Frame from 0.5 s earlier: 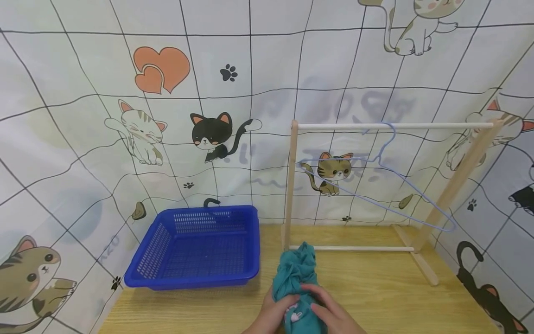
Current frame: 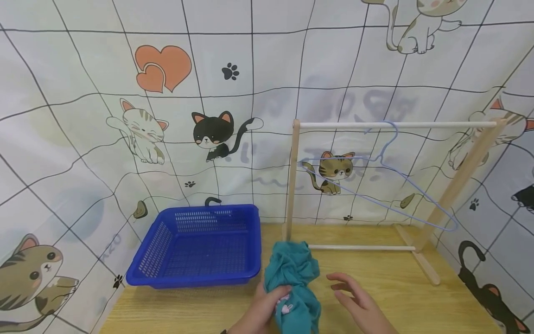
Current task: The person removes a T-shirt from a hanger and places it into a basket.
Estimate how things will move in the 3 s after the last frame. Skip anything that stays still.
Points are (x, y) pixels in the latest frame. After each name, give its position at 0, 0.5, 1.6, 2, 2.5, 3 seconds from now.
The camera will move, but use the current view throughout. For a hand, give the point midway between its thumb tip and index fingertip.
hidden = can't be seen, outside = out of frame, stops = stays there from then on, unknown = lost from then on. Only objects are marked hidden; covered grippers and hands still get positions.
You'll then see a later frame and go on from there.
teal T-shirt: (293, 288) (291, 287) (252, 237) (237, 227) (220, 224) (213, 233)
left hand: (289, 278) (288, 275) (246, 229) (230, 221) (215, 221) (211, 228)
right hand: (334, 282) (347, 282) (353, 283) stops

